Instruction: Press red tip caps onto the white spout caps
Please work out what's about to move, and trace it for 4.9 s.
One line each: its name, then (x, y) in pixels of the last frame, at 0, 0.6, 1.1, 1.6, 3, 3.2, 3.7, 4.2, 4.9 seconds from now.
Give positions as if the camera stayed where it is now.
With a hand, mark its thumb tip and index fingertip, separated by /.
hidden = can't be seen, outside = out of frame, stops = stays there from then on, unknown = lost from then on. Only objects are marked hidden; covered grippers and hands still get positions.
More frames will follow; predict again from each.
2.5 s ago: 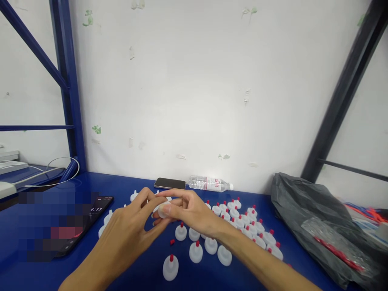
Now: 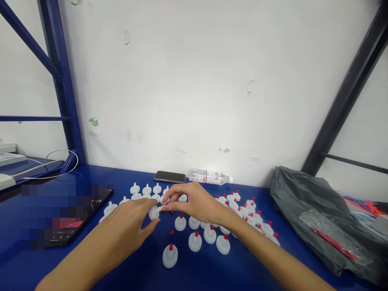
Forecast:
white spout cap: (155, 212) (161, 203) (167, 195) (192, 190) hidden hidden hidden hidden (193, 196)
white spout cap: hidden hidden hidden (122, 220) (148, 215) (154, 213) (159, 204) (164, 211) (193, 181)
red tip cap: (164, 204) hidden hidden hidden hidden hidden hidden hidden (194, 190)
left hand: (154, 214)/(158, 213) (166, 206)/(167, 193) (164, 201)/(162, 182) (120, 214)/(121, 219) (146, 218)/(153, 209) (151, 218)/(157, 208) (164, 208)/(166, 190) (172, 212)/(177, 191) (126, 183)/(126, 179)
right hand: (160, 210)/(162, 207) (165, 193)/(153, 201) (165, 187)/(161, 186) (188, 179)/(190, 188) (168, 213)/(166, 217) (163, 213)/(165, 210) (165, 204)/(163, 192) (166, 220)/(153, 202) (186, 171)/(188, 180)

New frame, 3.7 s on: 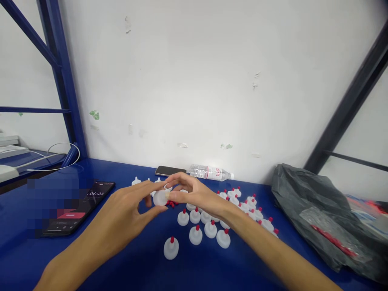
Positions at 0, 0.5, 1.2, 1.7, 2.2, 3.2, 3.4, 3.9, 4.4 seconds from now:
white spout cap: (161, 198) (166, 205) (195, 177) (201, 183) hidden hidden hidden hidden hidden
white spout cap: hidden hidden (111, 213) (108, 214) (147, 227) (159, 216) (158, 218) (160, 212) (165, 207)
red tip cap: hidden hidden hidden hidden hidden hidden hidden (172, 187) (169, 201)
left hand: (166, 202)/(168, 184) (174, 207)/(179, 186) (128, 177)/(128, 173) (106, 196)/(103, 198) (146, 221)/(146, 219) (156, 220)/(165, 209) (158, 220)/(165, 213) (160, 216)/(164, 212) (167, 212)/(165, 210)
right hand: (166, 198)/(164, 186) (168, 214)/(154, 196) (187, 166)/(189, 175) (199, 178)/(199, 184) (181, 193)/(180, 192) (179, 207)/(181, 207) (180, 205)/(180, 206) (177, 192)/(171, 191) (166, 205)/(168, 203)

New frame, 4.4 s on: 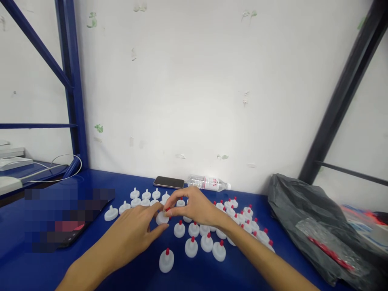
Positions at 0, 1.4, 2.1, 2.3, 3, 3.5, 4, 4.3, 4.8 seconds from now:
white spout cap: (162, 217) (168, 200) (179, 212) stops
white spout cap: (111, 213) hidden hidden (138, 234) (143, 227) (152, 214) (156, 212) (160, 209) (160, 207)
red tip cap: (166, 212) (171, 195) (181, 206) hidden hidden hidden hidden hidden hidden
red tip cap: hidden hidden hidden hidden hidden hidden (163, 206) (162, 204) (166, 198)
left hand: (164, 222)/(163, 220) (148, 194)/(145, 187) unknown
right hand: (163, 215)/(165, 213) (167, 200)/(166, 196) (176, 211)/(174, 210) (175, 214)/(174, 215) (175, 216)/(176, 217) (169, 204)/(163, 199) (159, 211)/(160, 209) (160, 209)/(159, 207) (156, 218)/(156, 214)

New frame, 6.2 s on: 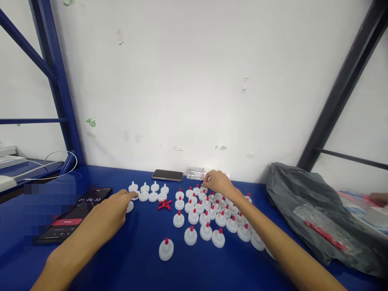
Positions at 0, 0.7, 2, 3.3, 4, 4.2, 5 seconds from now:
white spout cap: (129, 206) (147, 218) (148, 209) (161, 200) (208, 167) hidden hidden
red tip cap: hidden (164, 203) (160, 203) hidden hidden (205, 174) hidden
left hand: (123, 206)/(139, 196) (147, 222)/(152, 221) (151, 213)/(153, 203) (166, 207)/(170, 193) (136, 203)/(144, 186) (136, 207)/(144, 189) (129, 208)/(142, 194)
right hand: (203, 181)/(207, 181) (164, 205)/(168, 208) (166, 207)/(158, 203) (154, 208)/(147, 197) (198, 161)/(198, 167) (205, 171)/(208, 176) (173, 192)/(173, 194)

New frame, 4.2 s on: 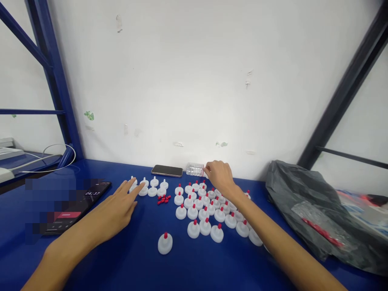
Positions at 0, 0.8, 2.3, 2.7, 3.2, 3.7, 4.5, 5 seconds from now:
white spout cap: hidden hidden (147, 202) (146, 198) (152, 201) (155, 196) (152, 195) (165, 183)
left hand: (134, 201)/(143, 184) (127, 202)/(141, 188) (146, 205)/(144, 205) (147, 204)/(148, 200) (149, 205)/(155, 199) (159, 201)/(163, 192) (165, 199)/(170, 183) (162, 205)/(169, 198)
right hand: (205, 167)/(207, 172) (172, 187)/(172, 190) (169, 200)/(167, 201) (172, 212)/(170, 216) (162, 207)/(162, 200) (166, 196)/(168, 196) (155, 201)/(153, 202) (153, 206)/(150, 207)

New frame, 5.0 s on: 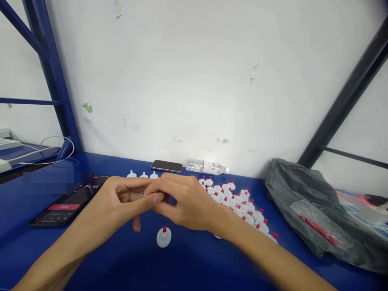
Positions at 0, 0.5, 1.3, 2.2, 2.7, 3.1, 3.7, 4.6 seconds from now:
white spout cap: (165, 177) (176, 167) (218, 179) stops
white spout cap: hidden (143, 186) (140, 195) (147, 202) (149, 199) (151, 189) (154, 183) (159, 185)
red tip cap: hidden (181, 162) (220, 172) (218, 176) stops
right hand: (152, 200)/(148, 201) (173, 166)/(174, 167) (217, 173)/(220, 170) (169, 201)/(165, 207) (159, 200)/(158, 197) (157, 195)/(158, 191) (153, 189)/(154, 169) (154, 194)/(152, 177)

